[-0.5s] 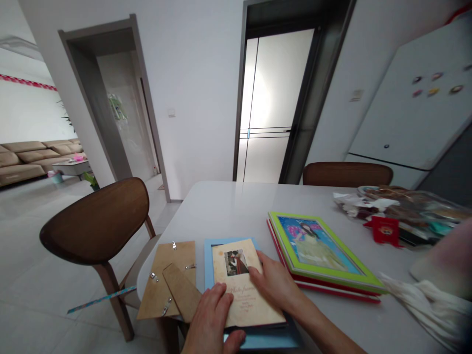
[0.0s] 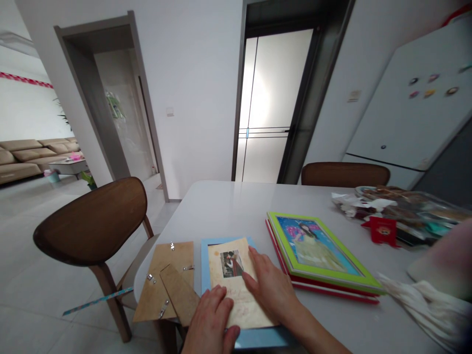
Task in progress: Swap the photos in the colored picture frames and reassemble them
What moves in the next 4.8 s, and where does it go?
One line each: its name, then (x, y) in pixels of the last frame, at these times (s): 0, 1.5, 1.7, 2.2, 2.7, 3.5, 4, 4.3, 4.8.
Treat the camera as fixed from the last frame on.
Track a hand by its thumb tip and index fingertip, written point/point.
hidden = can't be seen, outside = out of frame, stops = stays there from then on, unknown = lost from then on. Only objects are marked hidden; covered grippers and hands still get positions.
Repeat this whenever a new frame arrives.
light blue picture frame: (239, 290) (239, 290) (239, 290) (236, 284) (235, 286) (234, 283) (232, 282) stops
brown backing board of the blue frame: (167, 281) (236, 280) (236, 279) (236, 282) (238, 284) (235, 280) stops
left hand: (233, 328)/(236, 305) (242, 328)/(254, 307) (245, 345)/(249, 315) (226, 345)/(229, 328) (229, 349)/(228, 328) (225, 346)/(226, 325) (224, 345)/(224, 327) (221, 345)/(225, 327) (226, 350)/(226, 328)
right hand: (249, 272)/(250, 248) (259, 314)/(250, 287) (258, 309)/(247, 286) (252, 267)/(245, 269) (256, 277)/(245, 271) (248, 342)/(231, 314) (237, 315)/(230, 320) (247, 319)/(233, 328) (214, 281)/(213, 289)

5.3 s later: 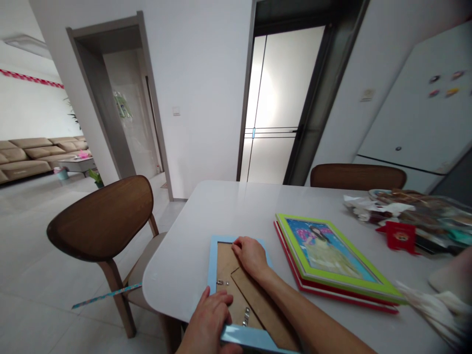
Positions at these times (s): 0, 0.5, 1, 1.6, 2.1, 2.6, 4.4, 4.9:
light blue picture frame: (243, 287) (243, 284) (306, 249) (329, 245) (284, 230) (236, 209) (238, 212) (285, 286)
pink portrait photo with beige printed back: hidden hidden hidden (331, 243) (285, 229) (236, 208) (237, 210) hidden
brown backing board of the blue frame: (243, 284) (243, 283) (301, 236) hidden hidden hidden hidden (288, 287)
lime green picture frame: (330, 255) (330, 255) (330, 255) (330, 255) (249, 227) hidden (238, 213) (238, 213)
stack of red picture frames: (330, 292) (330, 292) (330, 292) (330, 292) (281, 265) (238, 235) (247, 238) (247, 238)
left hand: outside/(234, 330) (236, 339)/(229, 321) (305, 300)/(276, 260) (322, 260)/(299, 236) (265, 246)/(255, 234) (222, 221)/(214, 218) (226, 229)/(232, 243) (300, 330)/(291, 293)
right hand: (235, 245)/(233, 248) (248, 237)/(245, 240) (303, 259)/(282, 261) (357, 243)/(350, 232) (316, 240)/(299, 237) (259, 211)/(255, 210) (243, 236)/(236, 228) (313, 261)/(281, 255)

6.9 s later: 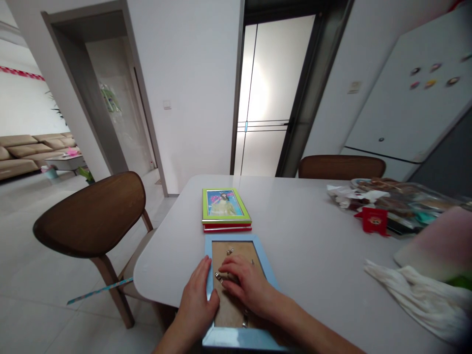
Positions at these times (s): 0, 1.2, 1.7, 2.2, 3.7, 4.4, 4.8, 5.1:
light blue picture frame: (240, 288) (251, 281) (254, 286) (269, 286) (258, 284) stops
pink portrait photo with beige printed back: hidden (249, 281) (253, 283) (260, 276) (213, 261) (264, 280) (254, 277) (251, 278)
brown backing board of the blue frame: (240, 283) (202, 278) (182, 277) (175, 276) stops
left hand: (211, 291)/(211, 260) (186, 261)/(180, 249) (179, 267)/(176, 248) (296, 332)/(283, 275) (207, 295)/(219, 270) (251, 340)/(244, 289) (249, 340)/(250, 298) (176, 321)/(190, 280)
right hand: (228, 286)/(221, 281) (248, 275)/(243, 260) (276, 266)/(271, 246) (280, 259)/(276, 235) (238, 259)/(235, 243) (277, 261)/(269, 246) (269, 262)/(266, 256) (259, 267)/(257, 250)

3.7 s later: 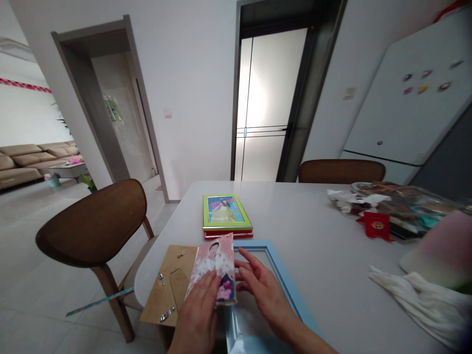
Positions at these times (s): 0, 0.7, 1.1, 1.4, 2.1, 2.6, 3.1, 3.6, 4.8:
light blue picture frame: (264, 297) (264, 297) (264, 297) (264, 297) (264, 297) (264, 297) (258, 285) stops
pink portrait photo with beige printed back: (214, 269) (266, 289) (256, 285) (253, 286) (257, 263) stops
brown backing board of the blue frame: (173, 285) (173, 285) (173, 285) (178, 285) (224, 281) (258, 279) stops
left hand: (209, 305)/(220, 278) (254, 352)/(247, 298) (252, 353)/(252, 308) (177, 334)/(191, 289) (223, 327)/(236, 310) (266, 329)/(273, 316) outside/(245, 325) (257, 351)/(245, 327) outside/(245, 328)
right hand: (239, 266)/(236, 251) (279, 268)/(271, 253) (271, 269)/(268, 263) (261, 275)/(258, 258) (254, 303)/(241, 269) (284, 326)/(274, 288) (273, 283)/(264, 270) (270, 284)/(262, 272) (258, 277)/(247, 267)

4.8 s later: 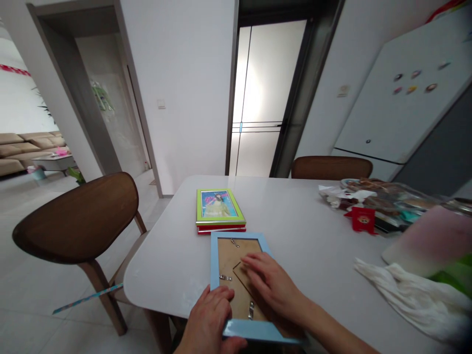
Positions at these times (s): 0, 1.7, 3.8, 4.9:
light blue picture frame: (247, 283) (310, 261) (305, 252) (305, 252)
brown backing board of the blue frame: (246, 278) (298, 251) hidden hidden
lime green picture frame: (219, 206) (219, 206) (237, 293) (233, 295)
left hand: (242, 347)/(235, 322) (320, 317)/(293, 286) outside/(271, 325) (204, 298)/(206, 268)
right hand: (250, 272)/(239, 262) (304, 267)/(283, 260) (265, 288)/(260, 255) (213, 289)/(212, 289)

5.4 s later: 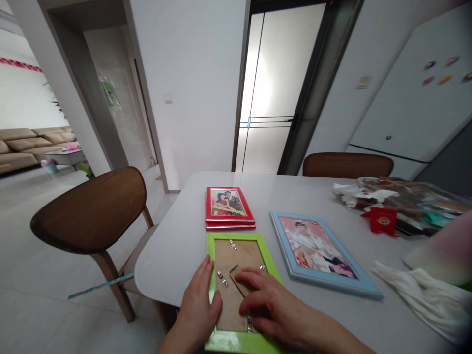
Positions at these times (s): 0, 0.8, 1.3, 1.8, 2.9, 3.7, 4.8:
lime green picture frame: (244, 291) (244, 291) (244, 291) (246, 290) (255, 286) (252, 283) (253, 291)
photo of a woman in a dress on blue background: hidden hidden hidden hidden (255, 286) (202, 274) (222, 252)
brown backing board of the green frame: (242, 283) (242, 283) (242, 283) (244, 283) (176, 277) (167, 278) (167, 278)
left hand: (211, 293)/(213, 263) (211, 292)/(212, 263) (211, 290)/(211, 262) (214, 289)/(211, 260) (188, 275)/(186, 253) (179, 294)/(176, 269) (217, 284)/(219, 255)
right hand: (255, 319)/(239, 316) (235, 247)/(231, 244) (233, 251)/(227, 246) (254, 297)/(241, 272) (282, 274)/(275, 247) (276, 273)/(274, 254) (237, 243)/(228, 234)

